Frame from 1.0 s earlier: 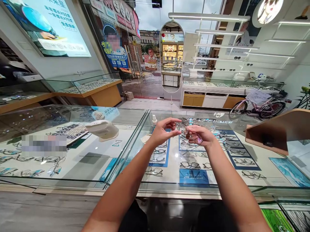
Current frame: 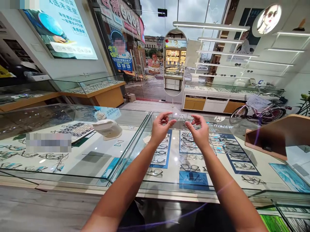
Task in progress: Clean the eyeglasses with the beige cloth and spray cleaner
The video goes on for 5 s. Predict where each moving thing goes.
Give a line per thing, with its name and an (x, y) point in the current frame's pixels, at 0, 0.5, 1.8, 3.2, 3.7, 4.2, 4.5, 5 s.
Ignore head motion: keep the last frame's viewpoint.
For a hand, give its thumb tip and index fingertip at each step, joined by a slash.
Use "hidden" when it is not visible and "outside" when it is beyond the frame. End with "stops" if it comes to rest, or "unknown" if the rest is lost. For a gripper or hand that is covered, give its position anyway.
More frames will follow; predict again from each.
thin metal-framed eyeglasses with blue tag: (181, 119) (187, 87) stops
left hand: (177, 119)/(173, 112) (183, 88)/(174, 76) (183, 92)/(171, 83) (185, 94)/(172, 83) (183, 92)/(172, 83) stops
right hand: (187, 121)/(191, 115) (197, 90)/(204, 80) (193, 93)/(201, 83) (194, 94)/(200, 84) (194, 93)/(202, 83) (195, 92)/(201, 82) (195, 93)/(200, 83) (193, 94)/(198, 84)

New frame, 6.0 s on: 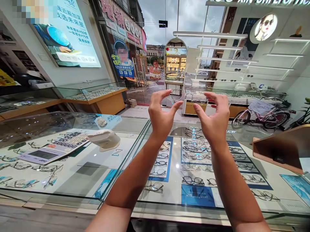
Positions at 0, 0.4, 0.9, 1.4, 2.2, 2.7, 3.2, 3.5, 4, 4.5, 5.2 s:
thin metal-framed eyeglasses with blue tag: (188, 99) (189, 99) (189, 99) (188, 99) (190, 105) (191, 109) (190, 110) (191, 110) (189, 106) (187, 108) (184, 106)
left hand: (184, 102)/(173, 91) (184, 102)/(172, 91) (184, 101)/(172, 91) (183, 101)/(171, 91) (190, 111)/(184, 95) (191, 112)/(186, 96) (189, 112)/(184, 97) (186, 110)/(182, 95) (174, 95)/(183, 102) (174, 93)/(184, 97) (185, 107)/(182, 111)
right hand: (197, 104)/(203, 94) (195, 104)/(201, 94) (195, 104)/(201, 94) (197, 104)/(202, 94) (197, 108)/(195, 107) (195, 110)/(195, 112) (193, 112)/(192, 114) (194, 110)/(193, 110) (195, 104)/(194, 104) (188, 108)/(188, 108) (184, 109)/(181, 108)

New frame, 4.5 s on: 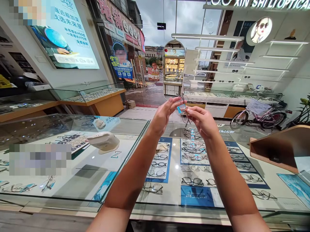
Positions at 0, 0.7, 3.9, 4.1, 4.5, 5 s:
black-framed eyeglasses: hidden hidden (213, 128) (210, 119) (186, 125) (182, 135)
left hand: (173, 97)/(183, 100) (184, 110)/(181, 114) (211, 126)/(210, 125) (211, 118)/(208, 118) (186, 125)/(184, 127) (181, 137)/(181, 138)
right hand: (187, 110)/(187, 110) (183, 112)/(180, 111) unknown

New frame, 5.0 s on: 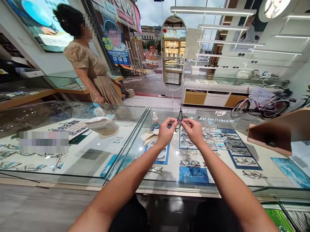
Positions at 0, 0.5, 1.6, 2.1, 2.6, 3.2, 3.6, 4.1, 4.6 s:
black-framed eyeglasses: (179, 120) (180, 120) (187, 119) (185, 118) (166, 114) (175, 117) (180, 117) (184, 117) (185, 116)
left hand: (178, 122)/(178, 122) (177, 121)/(177, 123) (180, 123)/(181, 124) (178, 122)/(178, 123) (165, 113)/(164, 115) (175, 118)/(174, 119) (179, 123)/(178, 123) (160, 116)/(156, 111) (161, 118)/(158, 117)
right hand: (181, 122)/(182, 124) (188, 119)/(187, 120) (187, 123)/(189, 112) (189, 120)/(190, 117) (184, 120)/(190, 122) (178, 125)/(179, 118) (176, 126)/(176, 124) (180, 122)/(179, 126) (184, 120)/(182, 124)

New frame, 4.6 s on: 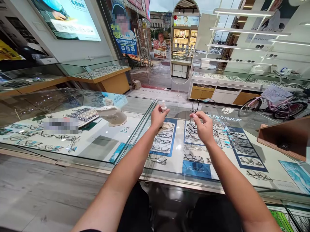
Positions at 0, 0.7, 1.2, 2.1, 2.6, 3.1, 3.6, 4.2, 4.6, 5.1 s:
black-framed eyeglasses: (195, 111) (195, 110) (187, 117) (197, 109) (196, 111) (194, 112) stops
small white spray bottle: (163, 108) (177, 115) (177, 114) (182, 118) (180, 115) (153, 107) (156, 110) stops
beige cleaning cloth: (158, 128) (158, 128) (158, 128) (158, 128) (158, 128) (158, 128) (158, 128) (169, 126) (170, 127) (184, 124)
left hand: (169, 111)/(165, 110) (173, 103)/(182, 116) (180, 109)/(180, 116) (186, 114)/(185, 121) (182, 112)/(181, 118) (156, 110)/(155, 108) (156, 108)/(149, 101) (168, 126)/(170, 126) (169, 128)/(170, 128) (179, 112)/(176, 112)
right hand: (193, 115)/(190, 119) (192, 116)/(193, 118) (186, 119)/(188, 122) (195, 113)/(196, 116) (194, 115)/(195, 116) (195, 116)/(196, 118) (195, 116)/(196, 118) (196, 115)/(198, 117) (196, 116)/(197, 118) (194, 117)/(196, 119)

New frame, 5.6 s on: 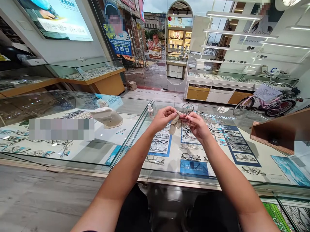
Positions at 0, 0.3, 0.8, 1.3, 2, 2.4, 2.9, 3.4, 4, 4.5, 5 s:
black-framed eyeglasses: (187, 113) (191, 112) (194, 110) (194, 110) (193, 110) (196, 109) (194, 111) (186, 113) (184, 115) (180, 120) (180, 119)
beige cleaning cloth: (175, 119) (178, 123) (176, 125) (182, 133) (178, 121) (180, 129) (175, 125) (177, 123) (176, 117) (176, 120) (182, 118)
left hand: (179, 114)/(176, 114) (178, 112)/(175, 113) (179, 115)/(176, 116) (183, 132)/(181, 133) (175, 112)/(172, 115) (185, 119)/(179, 121) (179, 112)/(174, 115) (180, 113)/(177, 114) (177, 108)/(173, 110) (181, 112)/(173, 112) (180, 112)/(182, 115)
right hand: (188, 117)/(189, 119) (190, 114)/(192, 116) (194, 112)/(195, 113) (194, 112)/(195, 113) (193, 112)/(193, 113) (194, 111)/(195, 112) (192, 112)/(193, 113) (186, 117)/(186, 118) (183, 118)/(184, 120) (178, 122)/(179, 124) (179, 121)/(179, 123)

